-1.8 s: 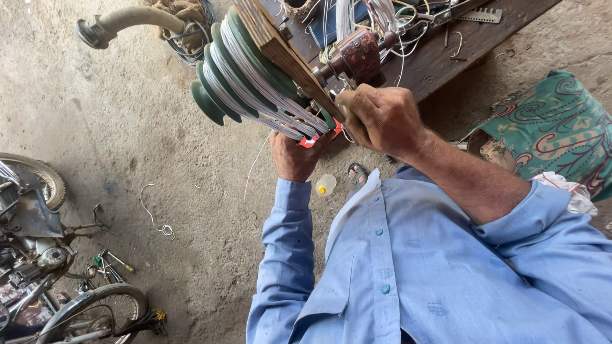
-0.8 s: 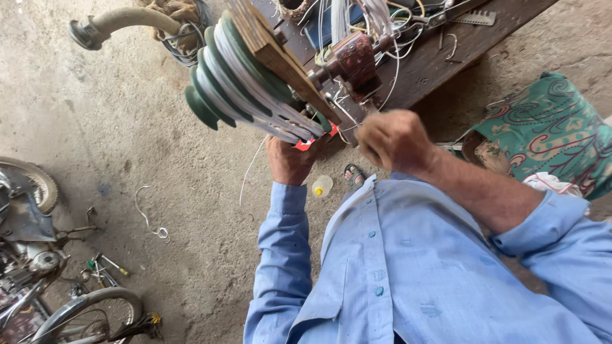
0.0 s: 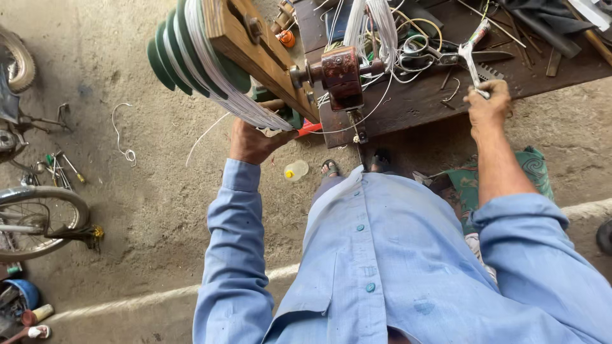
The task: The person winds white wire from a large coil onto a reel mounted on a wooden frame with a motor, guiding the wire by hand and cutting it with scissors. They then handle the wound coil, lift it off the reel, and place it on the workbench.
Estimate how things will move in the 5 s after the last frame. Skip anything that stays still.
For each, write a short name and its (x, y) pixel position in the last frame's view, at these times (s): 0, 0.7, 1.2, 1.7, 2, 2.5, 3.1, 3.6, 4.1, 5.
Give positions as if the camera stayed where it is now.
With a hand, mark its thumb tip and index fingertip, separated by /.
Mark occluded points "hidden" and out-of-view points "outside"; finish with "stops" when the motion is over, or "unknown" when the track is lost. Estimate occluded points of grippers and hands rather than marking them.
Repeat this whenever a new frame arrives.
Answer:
silver open-ended wrench: (471, 61) (444, 86) (444, 86) (444, 86) (444, 86) (444, 86) (444, 86) hidden hidden hidden
wooden winding arm with green stepped reel: (232, 55) (234, 56) (237, 52) (237, 51) (260, 57) (259, 57) (242, 54) (235, 57) stops
white wire coil: (218, 81) (212, 78) (212, 76) (211, 73) (237, 77) (237, 75) (217, 77) (210, 80) stops
left hand: (295, 136)/(282, 104) (293, 140)/(282, 116) (291, 139)/(280, 121) (292, 140)/(282, 123) (296, 136)/(288, 123) (292, 134)/(286, 122) (292, 136)/(283, 116) (292, 133)/(280, 117) stops
right hand: (467, 88)/(478, 78) (326, 148)/(324, 141) (313, 101)/(317, 94) (315, 101)/(318, 92) (320, 92)/(326, 89) (317, 95)/(322, 87) (315, 98)/(316, 89) (315, 96)/(321, 87) (315, 95)/(321, 86) (312, 94)/(316, 81)

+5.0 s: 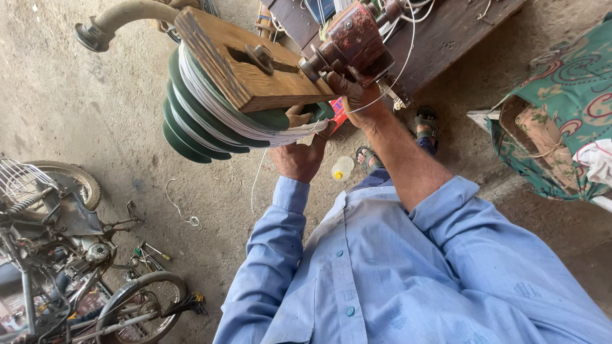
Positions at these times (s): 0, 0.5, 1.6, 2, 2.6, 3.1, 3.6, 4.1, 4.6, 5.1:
wooden winding arm with green stepped reel: (239, 82) (237, 83) (241, 77) (244, 83) (246, 87) (245, 85) (245, 81) (237, 80) (230, 87) (225, 84)
white wire coil: (228, 117) (226, 118) (227, 111) (230, 116) (234, 122) (232, 119) (231, 117) (224, 116) (219, 126) (215, 124)
right hand: (332, 77)/(329, 63) (331, 75)/(329, 62) (329, 71)/(331, 64) (328, 71)/(328, 65) (333, 75)/(330, 59) (332, 74)/(330, 68) (331, 73)/(330, 70) (335, 66)/(331, 62) (349, 66)/(342, 62) (340, 91)/(335, 73)

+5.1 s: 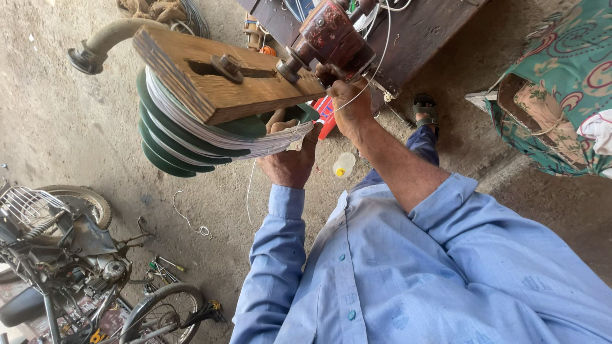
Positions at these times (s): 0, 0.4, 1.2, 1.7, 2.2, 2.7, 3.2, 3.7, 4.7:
wooden winding arm with green stepped reel: (210, 94) (208, 90) (234, 94) (244, 87) (245, 81) (263, 67) (286, 41) (317, 24) (273, 48)
small green stepped former block: (303, 115) (302, 114) (297, 117) (299, 114) (299, 115) (284, 134) (290, 130) (305, 123) (293, 132)
white wire coil: (205, 135) (202, 133) (215, 124) (226, 117) (220, 113) (232, 108) (234, 104) (217, 120) (217, 120)
small metal nut: hidden (329, 76) hidden hidden (410, 11) stops
left hand: (320, 126)/(295, 124) (318, 126)/(296, 124) (313, 129)/(298, 125) (316, 127)/(296, 122) (316, 135)/(292, 125) (315, 147)/(293, 135) (320, 166)/(294, 140) (270, 160)/(249, 153) (268, 124)/(271, 109)
right hand: (330, 88)/(323, 70) (332, 89)/(339, 87) (419, 25)/(410, 22) (412, 19)/(399, 11) (399, 85)/(394, 83) (311, 118)/(308, 109) (325, 131)/(313, 106) (316, 117)/(329, 112) (335, 103)/(331, 117)

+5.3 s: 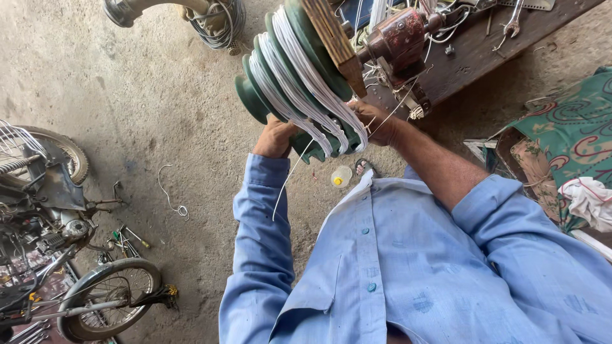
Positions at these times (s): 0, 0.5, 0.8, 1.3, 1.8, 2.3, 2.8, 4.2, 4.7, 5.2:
wooden winding arm with green stepped reel: (314, 59) (312, 64) (314, 63) (321, 61) (329, 57) (321, 61) (302, 57) (233, 91) (242, 92) (251, 87)
small green stepped former block: (323, 141) (322, 143) (321, 140) (324, 139) (335, 131) (343, 128) (350, 116) (425, 53) (418, 52) (418, 52)
white wire coil: (301, 94) (298, 95) (302, 94) (305, 94) (310, 93) (306, 93) (291, 90) (229, 129) (238, 126) (243, 115)
left hand: (300, 122)/(309, 113) (292, 108)/(301, 100) (290, 110)/(299, 102) (294, 110)/(302, 102) (297, 107)/(303, 103) (301, 110)/(303, 107) (302, 120)/(302, 110) (246, 160)/(256, 139) (210, 157)/(221, 141) (216, 130)/(204, 101)
right hand: (351, 112)/(327, 120) (339, 121)/(329, 121) (342, 119)/(330, 119) (337, 132)/(329, 123) (353, 114)/(343, 99) (350, 99)/(338, 100) (346, 99)/(339, 102) (433, 57)/(439, 38) (442, 60)/(464, 29) (374, 114)/(376, 102)

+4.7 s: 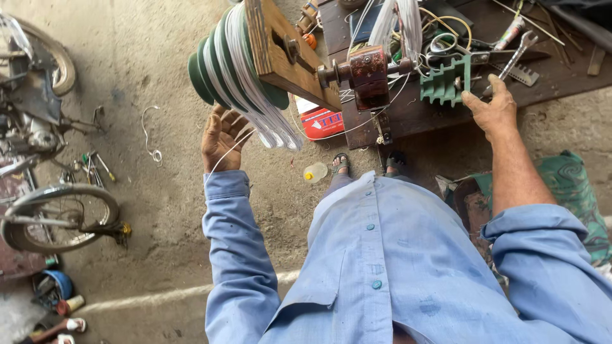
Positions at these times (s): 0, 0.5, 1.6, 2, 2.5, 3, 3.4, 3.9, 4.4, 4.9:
wooden winding arm with green stepped reel: (263, 63) (273, 62) (301, 43) (299, 49) (266, 39) stops
white wire coil: (249, 96) (257, 87) (282, 72) (259, 67) (226, 153) (256, 162) (307, 180) (344, 184) (401, 141) (404, 192)
white wire coil: (398, 25) (398, 25) (398, 25) (398, 25) (398, 25) (398, 25) (399, 14) outside (466, 55) (507, 142)
left hand: (212, 117)/(227, 105) (226, 94)/(223, 60) (285, 42)/(293, 23) (262, 28)/(268, 17) (234, 114)/(222, 104) (257, 148)/(237, 143) (294, 160)/(274, 161) (332, 167)/(315, 165) (397, 130)/(393, 115) (418, 169)/(404, 157)
right hand: (462, 96)/(493, 73) (383, 129)/(388, 118) (267, 130)/(265, 122) (257, 128)/(256, 117) (257, 164)/(258, 157) (424, 78)/(423, 66) (396, 54)/(398, 36) outside unknown

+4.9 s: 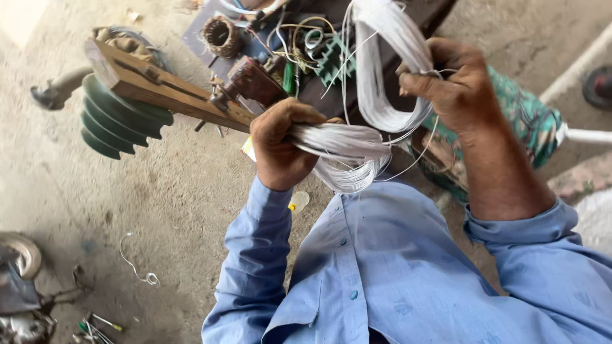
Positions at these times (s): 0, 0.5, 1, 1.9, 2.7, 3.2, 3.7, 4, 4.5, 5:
white wire coil: (344, 153) (391, 182) (430, 163) outside (571, 122) (588, 86) (526, 81) (538, 57) (454, 83) (471, 54)
white wire coil: (392, 62) (411, 120) (457, 101) outside outside outside (565, 51) (582, 39) (492, 76) (508, 47)
left hand: (339, 124)/(320, 121) (395, 143)/(377, 130) (429, 125)/(432, 103) (589, 124)/outside (576, 85)/(557, 74) (608, 50)/(573, 38) (606, 27)/outside (561, 11)/outside (503, 13)/outside (408, 10)/(450, 29)
right hand: (405, 77)/(407, 72) (433, 162)/(419, 148) (475, 170)/(443, 123) outside/(606, 134) outside (599, 135)/(591, 68) (554, 124)/(539, 77) (571, 105)/(545, 54) (486, 14)/(463, 27) outside

